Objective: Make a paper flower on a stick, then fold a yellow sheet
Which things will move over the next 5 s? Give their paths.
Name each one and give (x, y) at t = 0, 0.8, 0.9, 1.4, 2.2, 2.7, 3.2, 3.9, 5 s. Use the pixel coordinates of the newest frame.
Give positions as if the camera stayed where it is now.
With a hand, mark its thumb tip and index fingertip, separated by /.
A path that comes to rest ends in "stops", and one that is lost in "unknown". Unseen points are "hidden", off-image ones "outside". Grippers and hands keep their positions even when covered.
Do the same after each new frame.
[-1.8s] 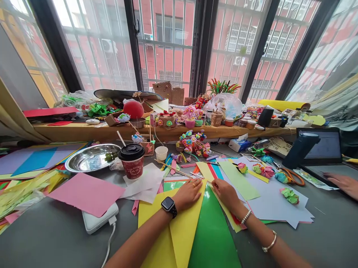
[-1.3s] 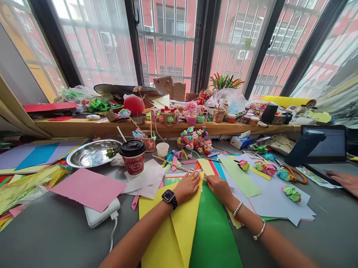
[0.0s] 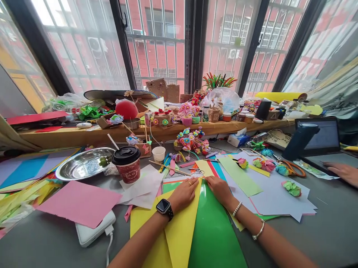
pink patterned ruler: (215, 182) (217, 199) (218, 201) (216, 185) (215, 207) (215, 224) (215, 241) (214, 245) (218, 233)
left hand: (193, 191)/(200, 181) (194, 191)/(200, 182) (195, 190)/(201, 182) (196, 179)/(203, 173) (198, 180)/(203, 175) stops
right hand: (208, 180)/(206, 182) (205, 199)/(202, 200) (206, 200)/(202, 200) (207, 184)/(204, 186) (206, 209)/(199, 207) (206, 232)/(197, 226) (209, 261)/(195, 250) (210, 264)/(198, 258) (207, 239)/(197, 234)

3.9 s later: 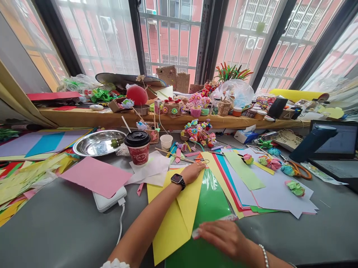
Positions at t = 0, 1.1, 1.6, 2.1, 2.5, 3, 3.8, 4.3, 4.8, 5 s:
yellow paper sheet: (175, 212) (174, 212) (174, 215) (176, 211) (174, 212) (173, 208) (173, 209) (174, 207) (173, 205) (173, 203)
pink patterned ruler: (214, 225) (218, 216) (215, 241) (220, 237) (230, 196) (222, 184) (222, 180) (222, 177) (222, 188) (220, 181)
left hand: (202, 169)/(207, 166) (201, 169)/(207, 166) (201, 169)/(207, 166) (211, 186)/(214, 172) (209, 204)/(210, 181) (207, 197)/(204, 177) stops
right hand: (210, 239)/(199, 234) (207, 220)/(197, 215) (198, 245)/(193, 240) (216, 258)/(204, 247) (228, 200)/(219, 192) (215, 181)/(205, 176) (214, 182)/(205, 171) (216, 183)/(205, 173) (218, 196)/(205, 183) (215, 187)/(204, 176)

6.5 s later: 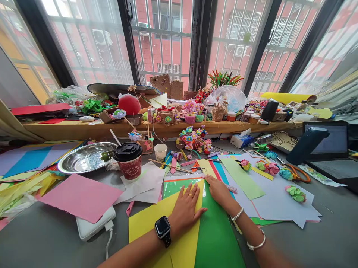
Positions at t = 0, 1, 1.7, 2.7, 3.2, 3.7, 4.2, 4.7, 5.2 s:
pink patterned ruler: (220, 184) (217, 184) (219, 210) (222, 259) (214, 251) (205, 243) (198, 235) (202, 241) (220, 234)
left hand: (207, 209)/(201, 188) (205, 187)/(199, 170) (199, 181)/(199, 173) (200, 184)/(199, 174) (201, 185)/(200, 175) (210, 203)/(211, 187) (209, 200)/(214, 189) (209, 200)/(214, 189) (204, 213)/(205, 193)
right hand: (213, 184)/(204, 177) (206, 180)/(203, 182) (205, 205)/(200, 205) (204, 264)/(197, 260) unknown

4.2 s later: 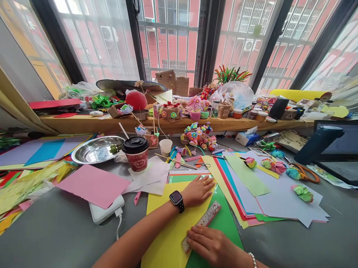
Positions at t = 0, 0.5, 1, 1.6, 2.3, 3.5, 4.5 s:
yellow paper sheet: (173, 223) (175, 223) (177, 221) (174, 222) (174, 219) (182, 217) (179, 217)
pink patterned ruler: (201, 226) (205, 232) (223, 225) (218, 195) (222, 182) (216, 181) (222, 187)
left hand: (213, 194)/(218, 184) (213, 194)/(218, 184) (207, 206)/(209, 188) (202, 209)/(202, 188) (206, 210)/(203, 189) (201, 188)/(203, 176) (202, 194)/(206, 183)
right hand: (197, 248)/(188, 244) (199, 253)/(192, 252) (218, 233)/(206, 229) (210, 200)/(201, 190) (211, 179)/(203, 174) (210, 168)/(208, 166) (213, 181)/(208, 184)

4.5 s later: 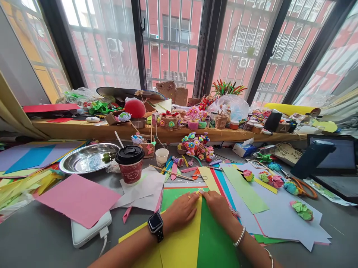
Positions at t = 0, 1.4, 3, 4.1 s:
pink patterned ruler: (220, 203) (219, 211) hidden (222, 198)
left hand: (198, 211)/(202, 198) (196, 197)/(201, 189) (206, 222)/(204, 197) (204, 249)/(206, 212)
right hand: (210, 196)/(205, 198) (205, 205)/(205, 213) (217, 266)/(209, 263) (210, 193)/(206, 196)

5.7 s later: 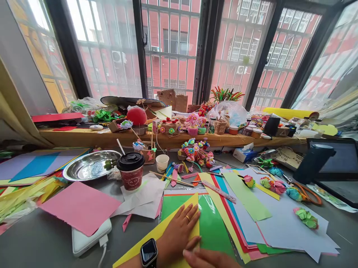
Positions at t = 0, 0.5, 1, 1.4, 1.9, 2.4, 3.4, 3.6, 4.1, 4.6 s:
yellow paper sheet: (168, 244) (168, 244) (167, 241) (174, 241) (180, 242) (184, 245) (185, 248) (184, 251) (184, 253) (184, 246)
pink patterned ruler: (219, 191) (219, 191) (219, 191) (219, 191) (217, 187) (213, 193) (213, 223) (221, 237) (235, 265) (239, 262)
left hand: (199, 238)/(203, 213) (199, 234)/(201, 212) (197, 218)/(198, 200) (198, 213)/(195, 195) (196, 210)/(193, 192) (198, 208)/(188, 186) (195, 201)/(190, 189) (194, 203)/(190, 188) (195, 202)/(190, 189) (196, 204)/(193, 190)

